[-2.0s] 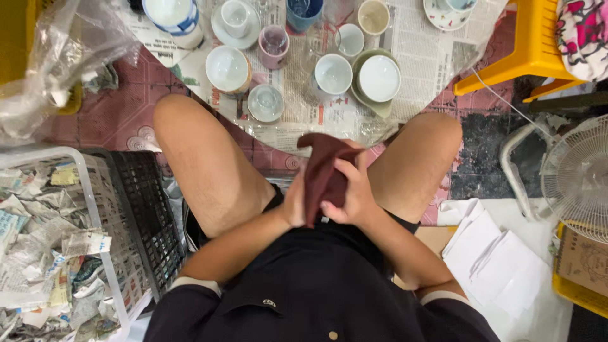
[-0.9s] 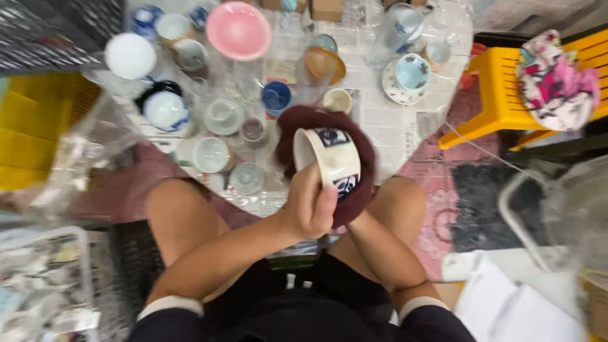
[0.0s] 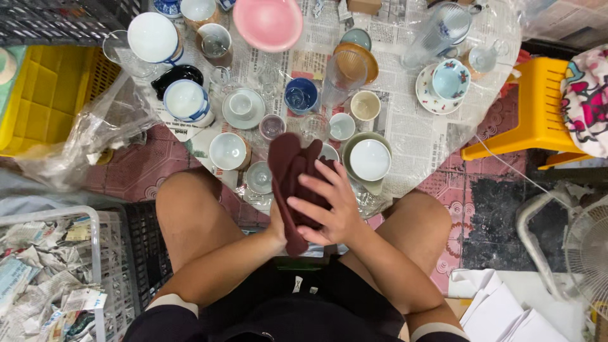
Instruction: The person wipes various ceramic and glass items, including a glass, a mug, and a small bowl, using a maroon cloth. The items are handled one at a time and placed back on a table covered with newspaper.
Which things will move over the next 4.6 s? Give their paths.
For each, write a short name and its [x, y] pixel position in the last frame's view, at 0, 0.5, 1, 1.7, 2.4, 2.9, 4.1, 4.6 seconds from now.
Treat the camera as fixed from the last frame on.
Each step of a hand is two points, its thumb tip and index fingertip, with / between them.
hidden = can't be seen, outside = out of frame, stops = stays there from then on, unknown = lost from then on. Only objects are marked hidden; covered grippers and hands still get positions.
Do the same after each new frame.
maroon cloth: [296, 185] [322, 195] [321, 182] [330, 196] [332, 200] [337, 221] [361, 171] [321, 215]
cream mug with dark blue pattern: [330, 221] [328, 221] [286, 180] [312, 180] [318, 186] [321, 193] [349, 210] [298, 217]
left hand: [304, 205]/[311, 182] [321, 228]/[344, 198] [268, 158]/[296, 152] [283, 200]/[314, 164] [312, 210]/[332, 172] [318, 227]/[324, 166] [345, 246]/[355, 192] [315, 192]/[323, 164]
right hand: [298, 229]/[296, 201] [315, 206]/[332, 163] [323, 212]/[330, 159] [323, 230]/[327, 215] [351, 195]/[329, 180] [320, 237]/[309, 198] [366, 177]/[348, 144] [316, 247]/[340, 181]

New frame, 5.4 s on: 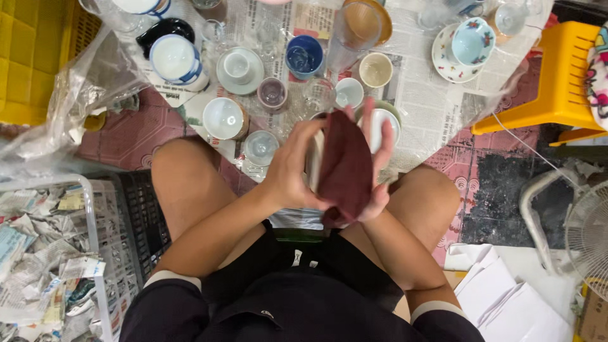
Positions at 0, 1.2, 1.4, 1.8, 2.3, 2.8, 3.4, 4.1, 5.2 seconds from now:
maroon cloth: [345, 166] [344, 142] [330, 150] [336, 127] [322, 141] [289, 159] [331, 204] [319, 156] [360, 165]
cream mug with dark blue pattern: [315, 161] [321, 181] [303, 157] [307, 154] hidden hidden [321, 160] [299, 148] [330, 152]
left hand: [338, 200]/[321, 123] [299, 154]/[328, 159] [285, 143]/[313, 136] [294, 154]/[319, 133] [306, 145]/[331, 131] [335, 164]/[333, 123] [318, 199]/[320, 120] [276, 129]/[310, 129] [310, 179]/[334, 151]
right hand: [389, 185]/[379, 123] [338, 141]/[393, 125] [314, 160]/[336, 140] [321, 167]/[321, 162] [305, 186]/[301, 188] [309, 196]/[307, 160] [308, 181]/[328, 152] [314, 186]/[319, 175] [330, 163]/[327, 139]

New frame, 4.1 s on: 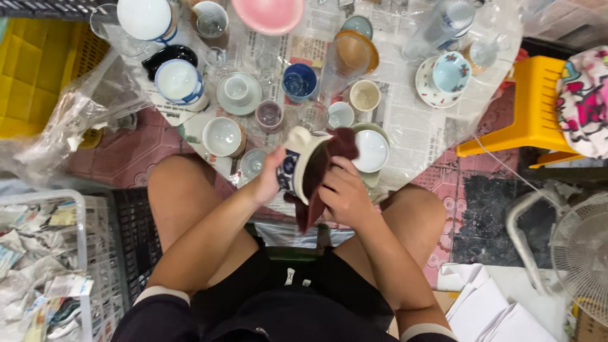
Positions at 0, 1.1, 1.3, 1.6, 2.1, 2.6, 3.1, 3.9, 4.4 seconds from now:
maroon cloth: [320, 171] [357, 181] [358, 204] [337, 176] [319, 175] [323, 180] [291, 160] [359, 185] [380, 175]
cream mug with dark blue pattern: [300, 163] [332, 167] [328, 178] [310, 159] [309, 182] [308, 209] [288, 125] [333, 170] [355, 160]
left hand: [280, 145]/[310, 146] [312, 192]/[336, 165] [313, 207]/[326, 147] [294, 147]/[316, 144] [324, 194]/[339, 178] [321, 213]/[330, 161] [312, 170]/[309, 135] [337, 204]/[328, 138] [330, 192]/[330, 134]
right hand: [314, 199]/[319, 189] [329, 178]/[326, 156] [320, 201]/[316, 170] [308, 191]/[311, 157] [318, 202]/[338, 158] [313, 211]/[362, 145] [294, 192]/[304, 168] [348, 173]/[333, 153] [380, 175]/[371, 152]

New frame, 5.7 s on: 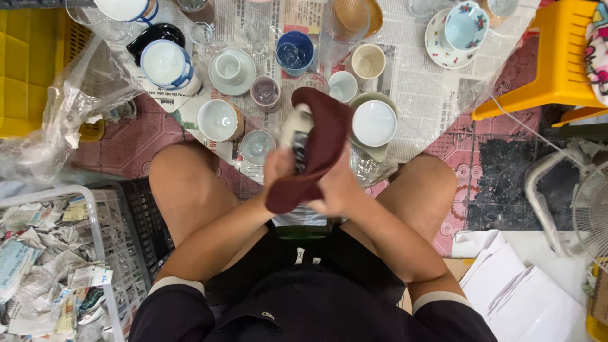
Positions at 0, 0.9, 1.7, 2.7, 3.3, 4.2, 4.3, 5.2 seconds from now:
maroon cloth: [320, 147] [357, 155] [339, 144] [350, 204] [366, 218] [398, 183] [433, 186] [499, 176]
cream mug with dark blue pattern: [297, 141] [318, 166] [313, 147] [312, 188] [327, 170] [356, 183] [393, 183] [468, 118]
left hand: [288, 152]/[319, 151] [307, 171]/[311, 180] [311, 170]/[314, 169] [279, 187]/[287, 192] [305, 192]/[322, 120] [364, 224]/[354, 144] [406, 223]/[402, 150] [484, 152]/[502, 85]
right hand: [302, 190]/[311, 141] [318, 169]/[328, 128] [348, 146]/[325, 118] [297, 202]/[301, 172] [318, 206]/[319, 181] [378, 162]/[365, 152] [405, 161]/[387, 150] [541, 178]/[529, 158]

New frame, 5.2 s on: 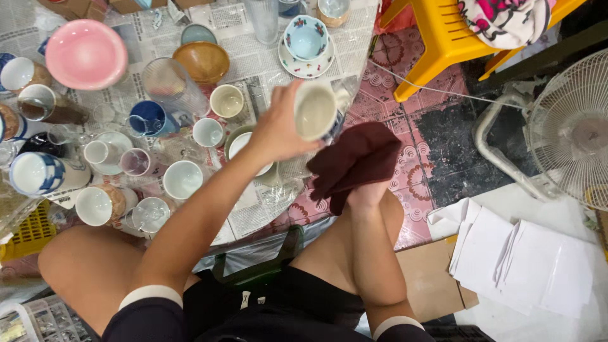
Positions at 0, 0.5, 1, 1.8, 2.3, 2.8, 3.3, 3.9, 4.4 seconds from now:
maroon cloth: [355, 161] [369, 160] [348, 164] [159, 158] [138, 170] [175, 176] [159, 228] [174, 214] [174, 215]
cream mug with dark blue pattern: [316, 112] [324, 93] [318, 78] stops
small white bowl with pale blue pattern: [183, 180] [183, 180] [183, 180] [183, 180] [182, 179] [171, 200] [171, 200] [169, 191] [184, 189]
left hand: [320, 148]/[300, 80] [327, 123]/[310, 62] [280, 167]/[279, 138] [177, 210]/[125, 176] [174, 206]/[127, 173] [151, 237]/[113, 194] [109, 233]/[138, 189] [152, 224]/[117, 218] [124, 222]/[140, 185]
right hand: [392, 148]/[374, 132] [415, 158]/[393, 135] [378, 150]/[350, 144] [181, 157]/[154, 116] [152, 177]/[136, 136] [152, 229]/[132, 199] [158, 240]/[148, 228] [167, 217]/[160, 194] [171, 223]/[168, 215]

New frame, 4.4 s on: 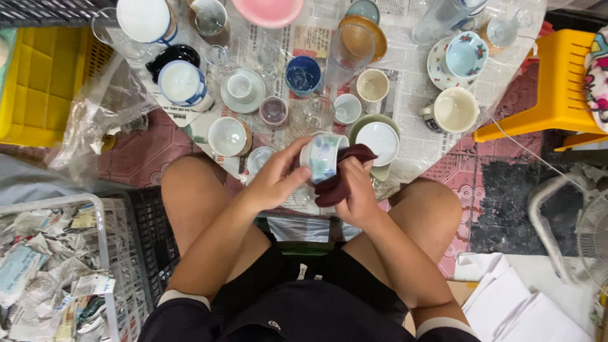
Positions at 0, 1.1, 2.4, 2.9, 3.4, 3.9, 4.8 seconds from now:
maroon cloth: [340, 179] [341, 172] [339, 179] [381, 170] [295, 177] [306, 198] [339, 195]
small white bowl with pale blue pattern: [323, 157] [322, 154] [321, 157] [328, 173] [323, 172] [318, 171] [328, 178]
left hand: [307, 167]/[316, 139] [311, 166]/[326, 136] [306, 160]/[327, 130] [320, 171]/[334, 152] [327, 186]/[336, 152] [315, 177]/[326, 154] [315, 178]/[327, 171]
right hand: [333, 185]/[335, 177] [332, 187]/[332, 175] [338, 181]/[338, 170] [372, 167]/[378, 152] [311, 206]/[319, 169] [313, 212]/[309, 188] [314, 208]/[317, 177]

